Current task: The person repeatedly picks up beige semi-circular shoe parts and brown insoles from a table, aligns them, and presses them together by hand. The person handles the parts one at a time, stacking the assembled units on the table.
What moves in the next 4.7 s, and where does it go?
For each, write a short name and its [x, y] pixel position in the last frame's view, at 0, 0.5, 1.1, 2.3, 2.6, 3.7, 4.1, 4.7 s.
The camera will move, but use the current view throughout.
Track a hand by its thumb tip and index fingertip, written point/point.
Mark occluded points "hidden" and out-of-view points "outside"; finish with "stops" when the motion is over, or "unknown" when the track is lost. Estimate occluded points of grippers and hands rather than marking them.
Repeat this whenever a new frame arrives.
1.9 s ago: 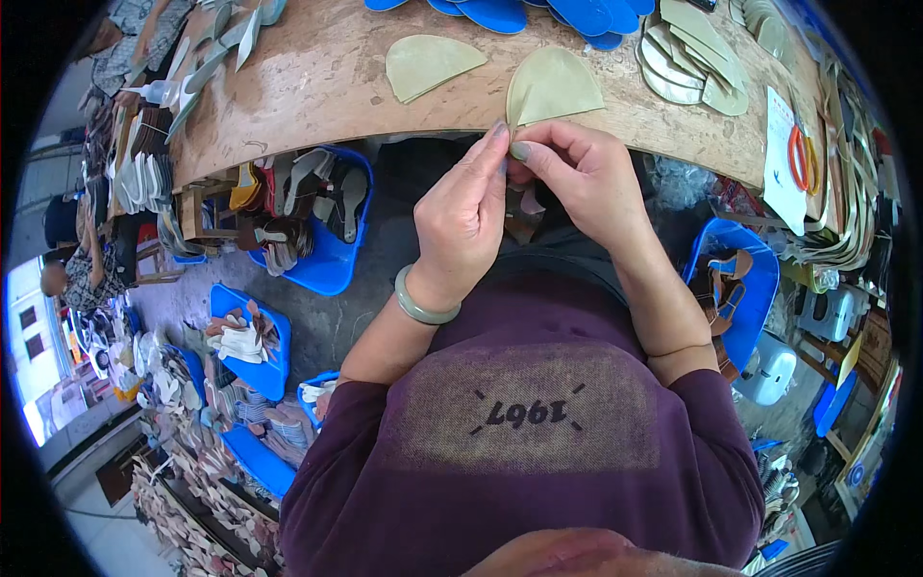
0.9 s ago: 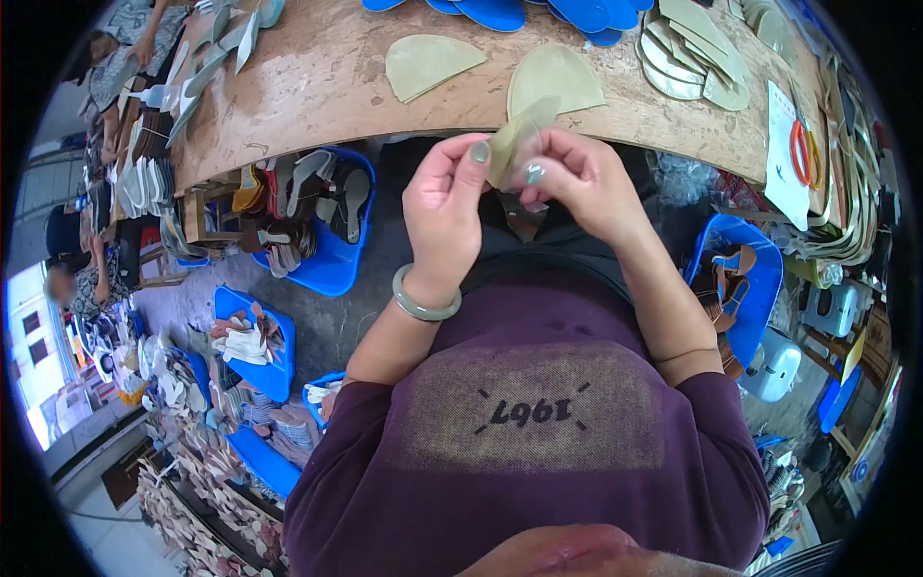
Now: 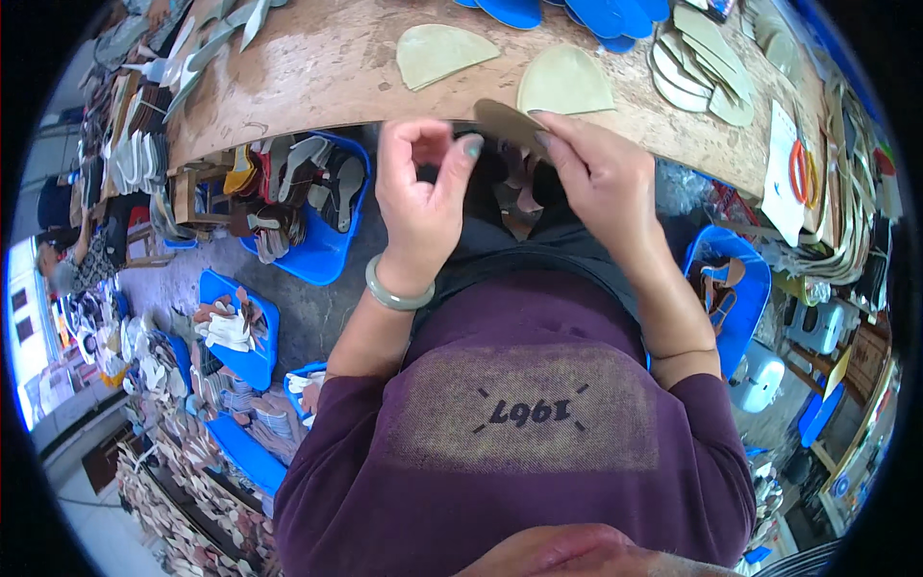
beige semicircular shoe part: [512, 127] [484, 145] [489, 143] [500, 162] [484, 150] [462, 205] [433, 120] [567, 82]
beige semicircular shoe part: hidden hidden hidden [519, 149] [511, 150] [561, 80] [571, 65] hidden
left hand: [474, 136]/[454, 121] [469, 143]/[478, 141] [481, 150]/[481, 150] [492, 157]/[493, 150] [455, 139]/[478, 137] [447, 192]/[443, 198] [383, 116]/[382, 88] [445, 147]/[452, 127]
right hand: [542, 149]/[536, 108] [504, 181]/[499, 146] [506, 192]/[500, 159] [520, 165]/[501, 163] [529, 166]/[511, 151] [580, 45]/[585, 19] [455, 94]/[447, 80] [674, 22]/[691, 15]

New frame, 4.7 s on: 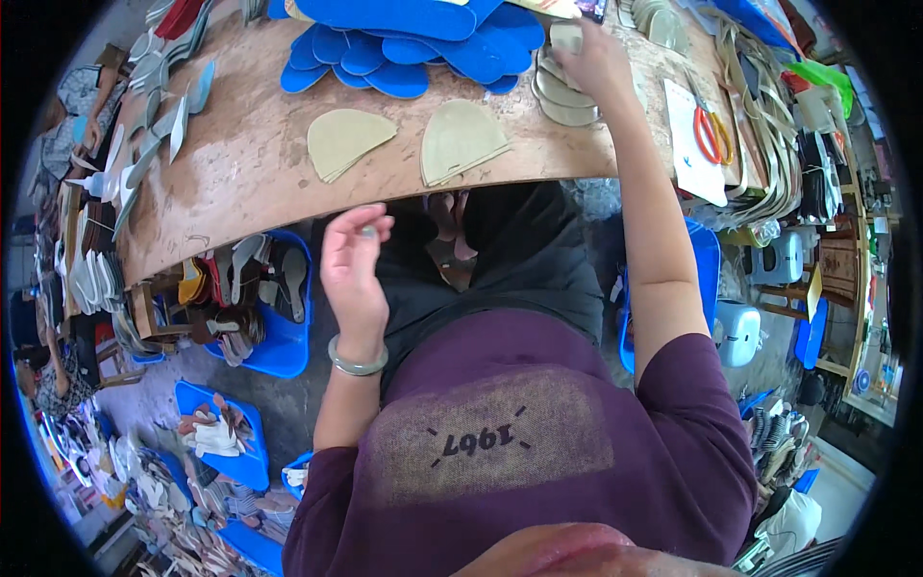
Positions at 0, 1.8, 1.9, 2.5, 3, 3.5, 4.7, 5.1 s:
beige semicircular shoe part: [567, 39] [473, 209] [473, 209] [480, 222] [487, 203] [493, 244] [428, 230] [497, 246]
left hand: [369, 230]/[370, 210] [465, 231]/[469, 174] [467, 232]/[470, 175] [459, 218]/[471, 186] [474, 243]/[478, 185] [468, 223]/[489, 203] [357, 202]/[356, 185] [476, 227]/[482, 205]
right hand: [554, 43]/[569, 30] [483, 206]/[471, 205] [484, 206]/[471, 205] [490, 215]/[483, 213] [491, 223]/[483, 229] [494, 237]/[495, 235] [545, 267]/[561, 278] [568, 224]/[566, 211]

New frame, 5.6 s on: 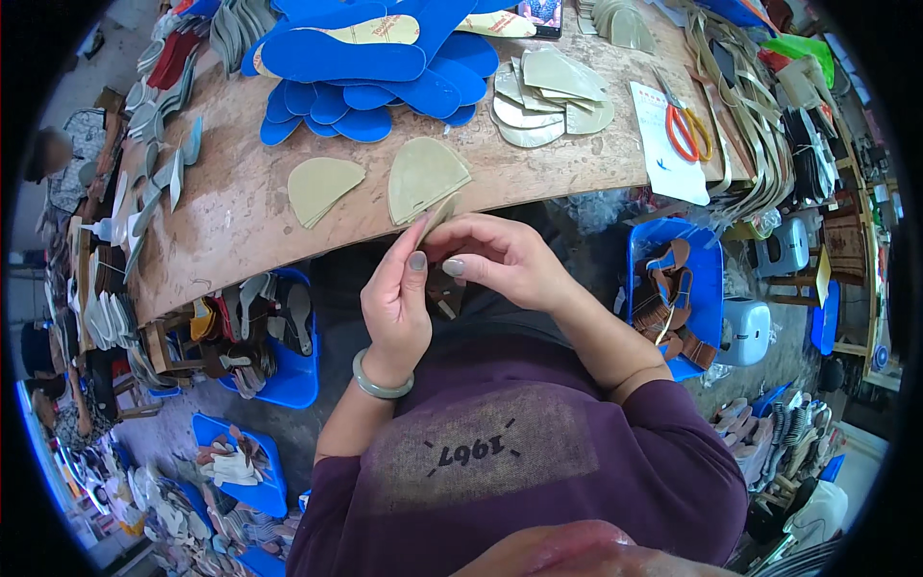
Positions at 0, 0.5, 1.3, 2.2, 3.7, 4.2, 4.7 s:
beige semicircular shoe part: [434, 235] [446, 225] [464, 252] [462, 245] [315, 224] [318, 201] [324, 188]
left hand: [428, 259]/[425, 222] [440, 257]/[438, 213] [452, 260]/[457, 233] [446, 257]/[451, 234] [286, 231]/[288, 219] [284, 224]/[286, 198] [296, 177]/[291, 146]
right hand: [447, 263]/[442, 251] [453, 246]/[446, 246] [464, 263]/[465, 258] [452, 276]/[457, 268] [584, 217]/[553, 191] [578, 209]/[569, 217] [569, 224]/[566, 237]

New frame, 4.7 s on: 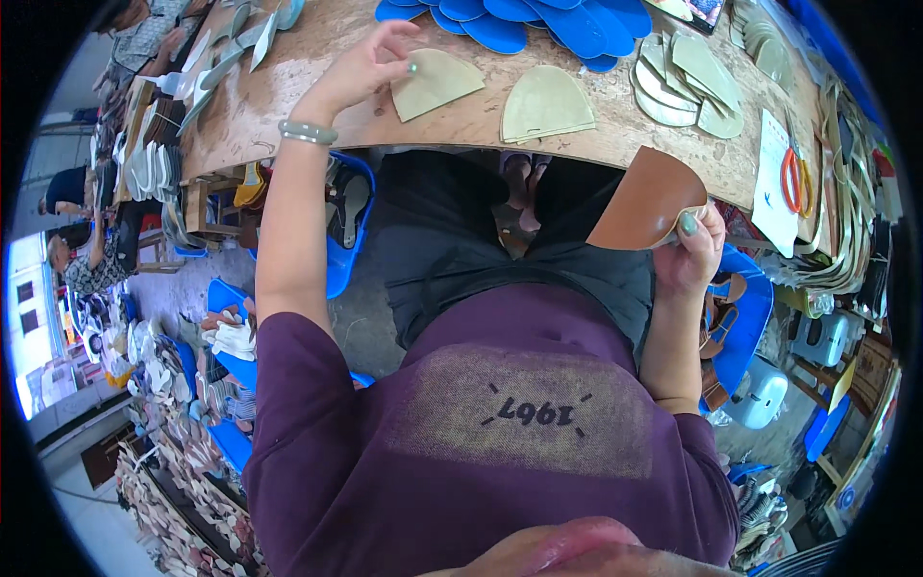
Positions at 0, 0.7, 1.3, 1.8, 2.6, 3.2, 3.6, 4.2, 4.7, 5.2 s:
beige semicircular shoe part with brown back: [649, 202] [613, 195] [597, 84] [564, 81] [566, 82] [563, 82] [562, 83] [560, 83] [587, 98] [551, 189]
left hand: [408, 61]/[412, 31] [534, 137]/[532, 131] [525, 121]/[522, 112] [532, 139]/[532, 129] [530, 132]/[528, 123] [532, 189]/[541, 176] [543, 198]/[546, 185] [535, 142]/[534, 137] [523, 218]/[533, 209] [529, 208]/[549, 164]
right hand: [683, 215]/[674, 225] [625, 205]/[623, 224] [648, 86]/[630, 75] [613, 81]/[598, 76] [607, 83]/[595, 72] [610, 84]/[596, 72] [609, 85]/[599, 77] [606, 87]/[600, 83] [621, 109]/[603, 104] [527, 222]/[534, 229]

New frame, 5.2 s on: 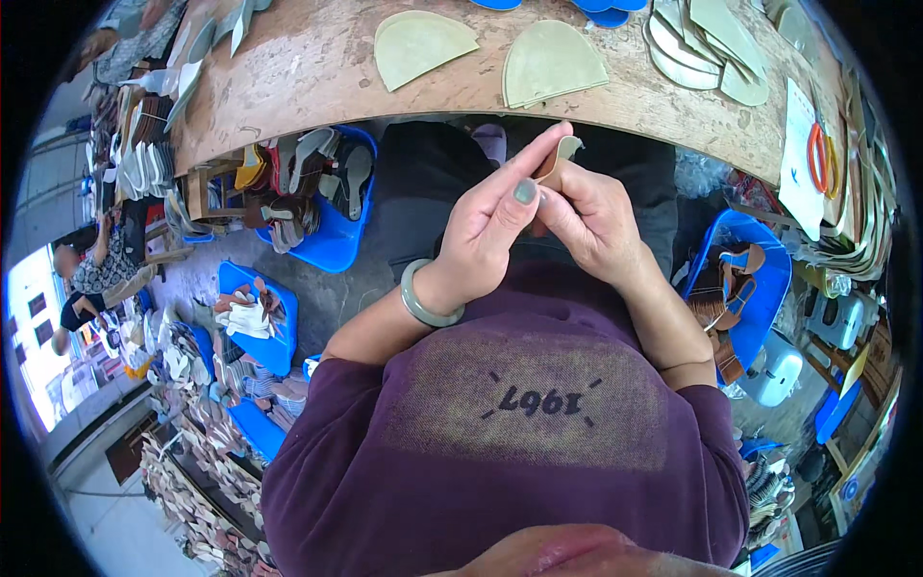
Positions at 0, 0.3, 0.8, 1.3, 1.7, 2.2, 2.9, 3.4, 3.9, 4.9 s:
beige semicircular shoe part with brown back: [554, 163] [531, 193] [491, 154] [502, 119] [584, 71] [601, 51] [581, 59] [553, 72] stops
beige semicircular shoe part: hidden hidden hidden hidden hidden [723, 24] [525, 180] [527, 171] [533, 150] [551, 166]
clear plastic film: hidden hidden [566, 206] [668, 209] hidden hidden hidden hidden hidden hidden
left hand: [531, 184]/[552, 130] [506, 173]/[539, 150] [442, 114]/[483, 108] [469, 82]/[483, 80] [560, 45]/[547, 26] [568, 88]/[581, 77] [490, 165]/[511, 145] [497, 158]/[515, 128] [520, 182]/[527, 112] [533, 202]/[543, 129]
right hand: [529, 198]/[539, 205] [526, 193]/[536, 203] [599, 248]/[606, 257] [670, 193]/[677, 195] [611, 91]/[619, 62] [713, 24]/[710, 19] [591, 36]/[556, 9] [557, 9]/outside [544, 171]/[531, 164] [558, 174]/[546, 180]

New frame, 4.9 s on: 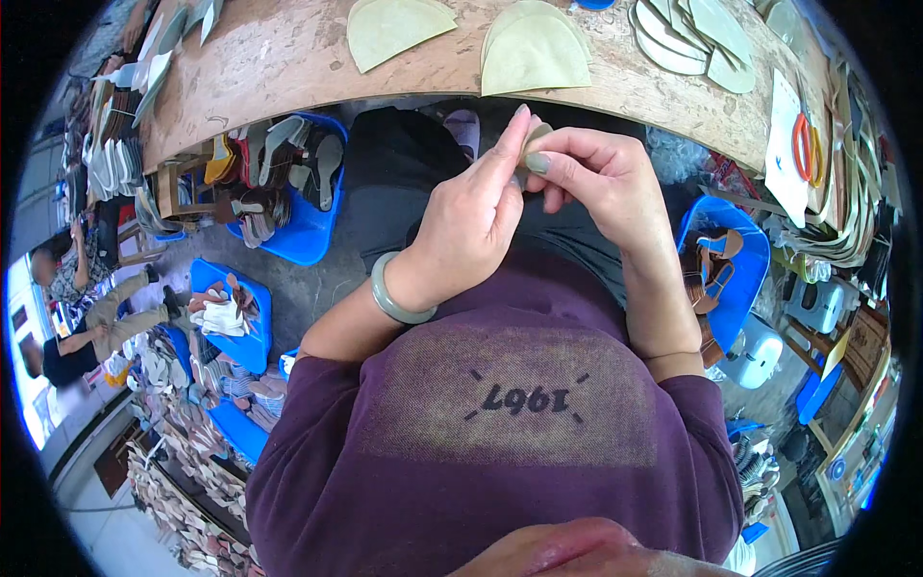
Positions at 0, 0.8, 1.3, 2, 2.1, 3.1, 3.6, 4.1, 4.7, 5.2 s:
beige semicircular shoe part: [532, 149] [530, 152] [534, 182] [547, 120] [547, 120] [508, 132] [531, 120] [565, 121] [601, 134] [604, 150]
left hand: [513, 186]/[524, 110] [510, 185]/[526, 111] [508, 178]/[530, 125] [477, 130]/[473, 93] [482, 135]/[476, 93] [488, 151]/[477, 93] [491, 157]/[495, 110] [535, 143]/[559, 89] [580, 141]/[586, 121] [577, 165]/[589, 149]
right hand: [540, 157]/[526, 163] [541, 163]/[526, 166] [551, 148]/[538, 149] [594, 142]/[599, 110] [595, 142]/[600, 116] [515, 143]/[512, 123] [515, 151]/[513, 139] [565, 129]/[560, 121] [597, 157]/[600, 156] [580, 178]/[606, 188]

